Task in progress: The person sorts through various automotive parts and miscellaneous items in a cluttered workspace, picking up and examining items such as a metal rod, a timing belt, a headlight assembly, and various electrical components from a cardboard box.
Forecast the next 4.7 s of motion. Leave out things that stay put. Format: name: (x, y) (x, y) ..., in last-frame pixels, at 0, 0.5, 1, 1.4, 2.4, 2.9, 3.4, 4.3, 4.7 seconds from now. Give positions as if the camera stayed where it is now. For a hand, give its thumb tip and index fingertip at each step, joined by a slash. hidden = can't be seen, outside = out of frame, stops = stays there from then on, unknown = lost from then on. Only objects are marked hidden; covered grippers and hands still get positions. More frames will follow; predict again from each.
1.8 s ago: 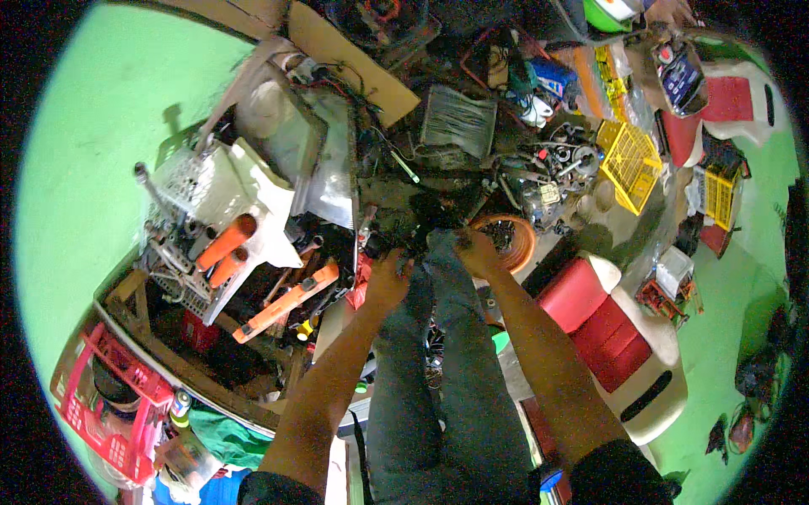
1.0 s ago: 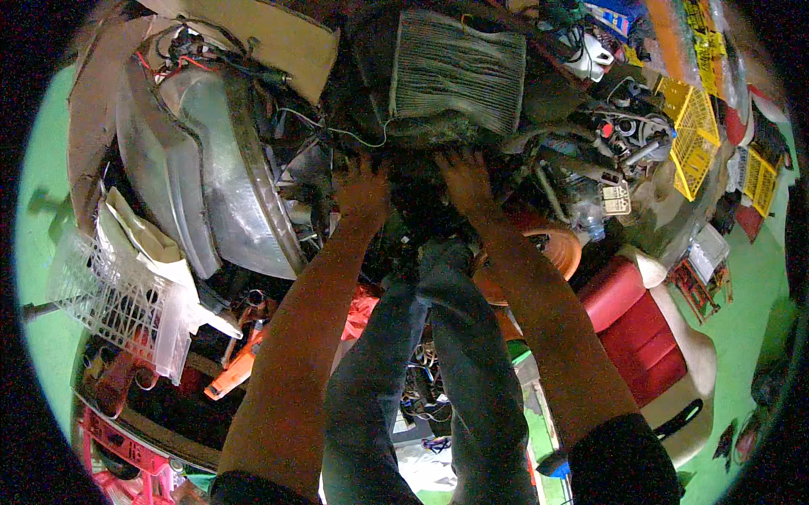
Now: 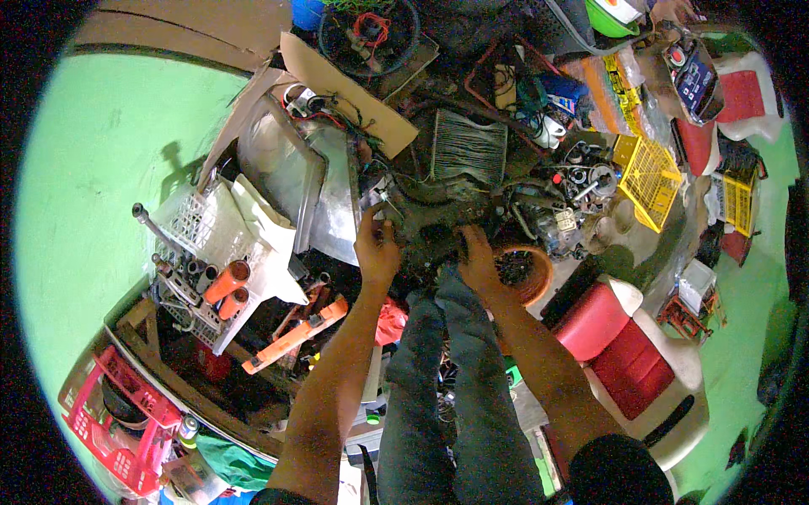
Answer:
dark metal rod: (425, 220) (377, 350) hidden hidden hidden outside (227, 365) (233, 318) (233, 318)
left hand: (392, 220)/(387, 204) (308, 373)/(311, 356) unknown
right hand: (459, 251)/(460, 227) (461, 324)/(442, 301) unknown

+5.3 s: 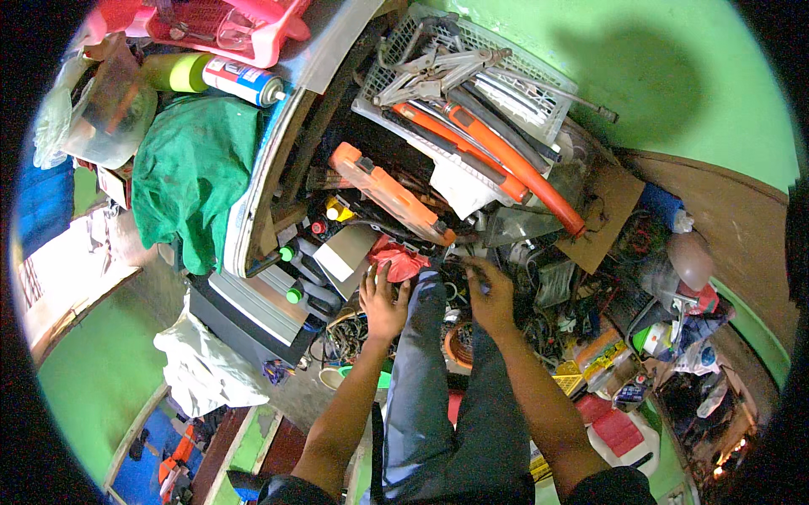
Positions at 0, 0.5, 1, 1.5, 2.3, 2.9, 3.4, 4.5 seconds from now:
black toothed drive belt: hidden hidden hidden (505, 261) (495, 257) (504, 269) (570, 341) (679, 454)
left hand: (408, 285)/(389, 263) (422, 302)/(409, 277) (467, 309)/(470, 285) (480, 282)/(488, 263) (475, 262)/(485, 257) (476, 268)/(489, 264) (528, 332)/(551, 323) (586, 470)/(650, 419)
right hand: (472, 271)/(470, 260) (493, 315)/(494, 307) (510, 339)/(511, 335) (479, 297)/(492, 288) (479, 285)/(485, 271) (481, 292)/(491, 283) (536, 367)/(554, 361) (677, 493)/(693, 468)

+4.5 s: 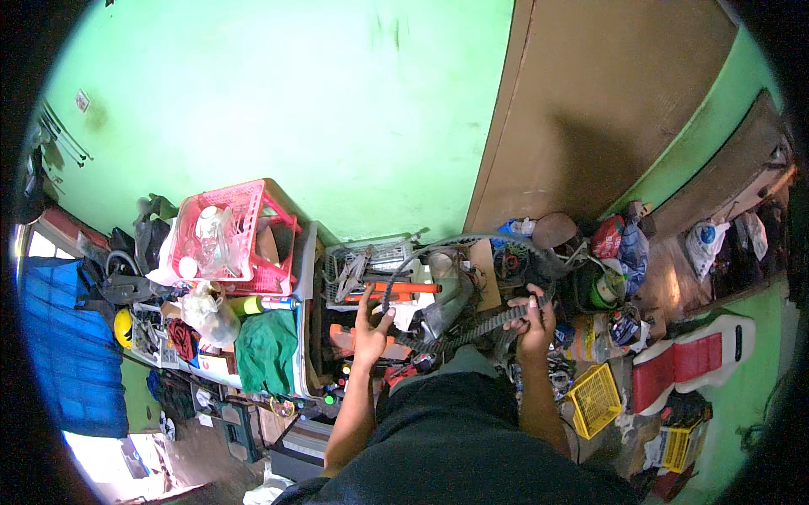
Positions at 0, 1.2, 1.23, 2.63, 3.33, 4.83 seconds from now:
black toothed drive belt: (468, 292) (474, 255) (474, 254) (479, 240) (470, 271) (426, 336)
left hand: (390, 312)/(373, 287) (466, 300)/(412, 256) (466, 298)/(417, 256) (427, 271)/(370, 256) (386, 296)/(372, 275) (399, 346)/(370, 327)
right hand: (532, 300)/(533, 286) (536, 259)/(521, 256) (537, 258)/(523, 252) (551, 238)/(556, 223) (552, 262)/(543, 240) (480, 343)/(459, 313)

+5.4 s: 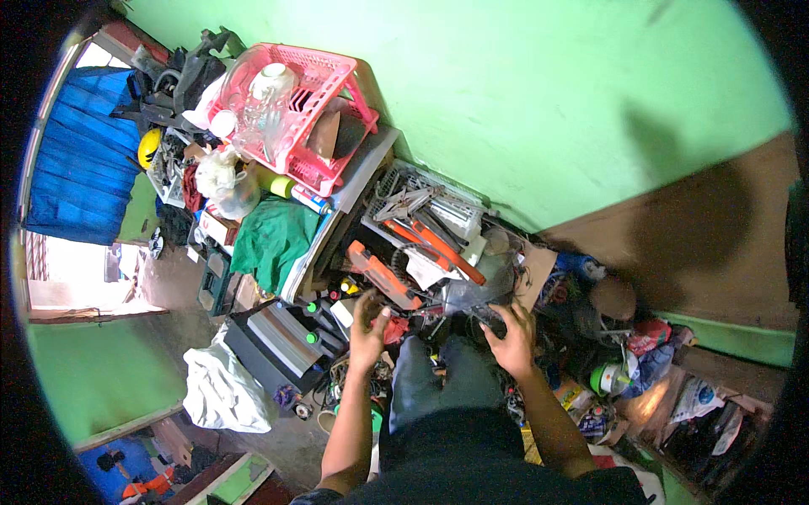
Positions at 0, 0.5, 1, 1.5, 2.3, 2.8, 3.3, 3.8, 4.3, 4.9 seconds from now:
black toothed drive belt: (440, 285) (419, 211) (425, 218) stops
black toothed drive belt: hidden hidden hidden (477, 314) (490, 326) (476, 332) (484, 362) (482, 311) (429, 315) (386, 320)
thin yellow wire: hidden hidden hidden hidden hidden hidden (497, 341) (449, 355) (361, 373) (271, 352)
left hand: (388, 311)/(376, 291) (403, 257)/(397, 253) (410, 271)/(399, 262) (410, 336)/(404, 325) (454, 342)/(455, 329) (471, 331)/(483, 315) (471, 357)/(476, 342) (408, 299)/(405, 293) (294, 340)/(331, 305) (305, 349)/(280, 326)
right hand: (485, 325)/(495, 305) (434, 234)/(436, 211) (435, 256)/(436, 235) (464, 356)/(472, 347) (482, 352)/(497, 345) (477, 340)/(481, 336) (494, 388)/(506, 379) (537, 357)/(541, 342) (495, 337)/(494, 322) (480, 390)/(470, 291)

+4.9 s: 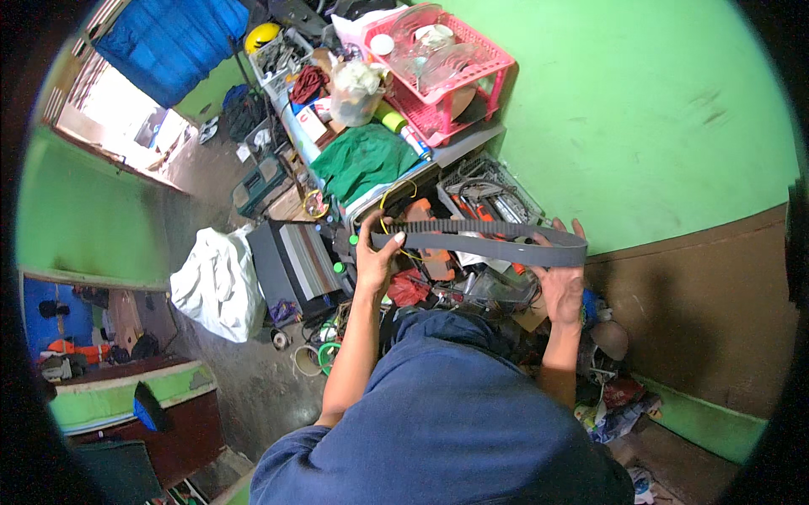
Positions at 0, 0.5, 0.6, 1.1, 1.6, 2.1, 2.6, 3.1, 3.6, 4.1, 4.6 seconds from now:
black toothed drive belt: (478, 242) (468, 236) (475, 234) (529, 219) (497, 248) (508, 278) (501, 257) (446, 254) (438, 284) (451, 287) (479, 284)
thin yellow wire: (386, 217) (355, 240) (360, 241) (346, 239) hidden hidden hidden hidden hidden hidden hidden
left hand: (402, 237)/(383, 211) (341, 235)/(338, 225) (323, 233)/(314, 223) (340, 234)/(328, 219) (448, 263)/(430, 199) (457, 291)/(454, 222) (441, 273)/(425, 254) (417, 279)/(412, 266) (405, 299)/(407, 289) (415, 294)/(417, 266) (441, 279)/(439, 260)
right hand: (578, 277)/(574, 221) (558, 241)/(555, 213) (566, 229)/(560, 206) (586, 233)/(582, 221) (560, 266)/(556, 243) (573, 275)/(558, 252) (581, 261)/(572, 240) (463, 284)/(468, 237) (465, 302)/(467, 252) (480, 301)/(492, 291) (505, 311)/(514, 295)

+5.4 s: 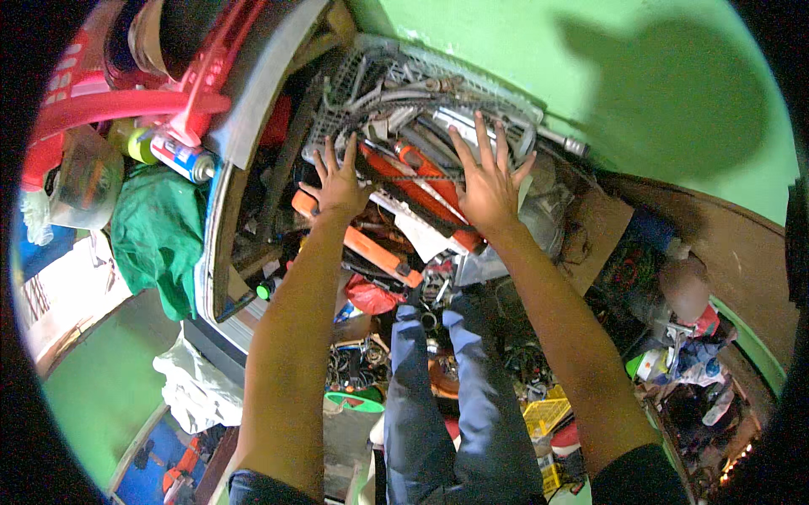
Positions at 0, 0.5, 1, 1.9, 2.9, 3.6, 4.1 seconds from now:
black toothed drive belt: (415, 143) (424, 162) stops
clear square plastic container: hidden hidden (537, 318) (527, 292) (494, 319) (326, 299) (318, 264)
left hand: (373, 191)/(353, 134) (412, 330)/(392, 301) (399, 357)/(394, 331) (474, 308)/(486, 295) (474, 336)/(467, 317) (345, 354)/(326, 347) (356, 338)/(345, 327)
right hand: (466, 172)/(458, 128) (520, 347)/(528, 321) (463, 394)/(475, 375) (490, 330)/(506, 318) (492, 345)/(503, 338) (371, 342)/(368, 325) (398, 335)/(401, 324)

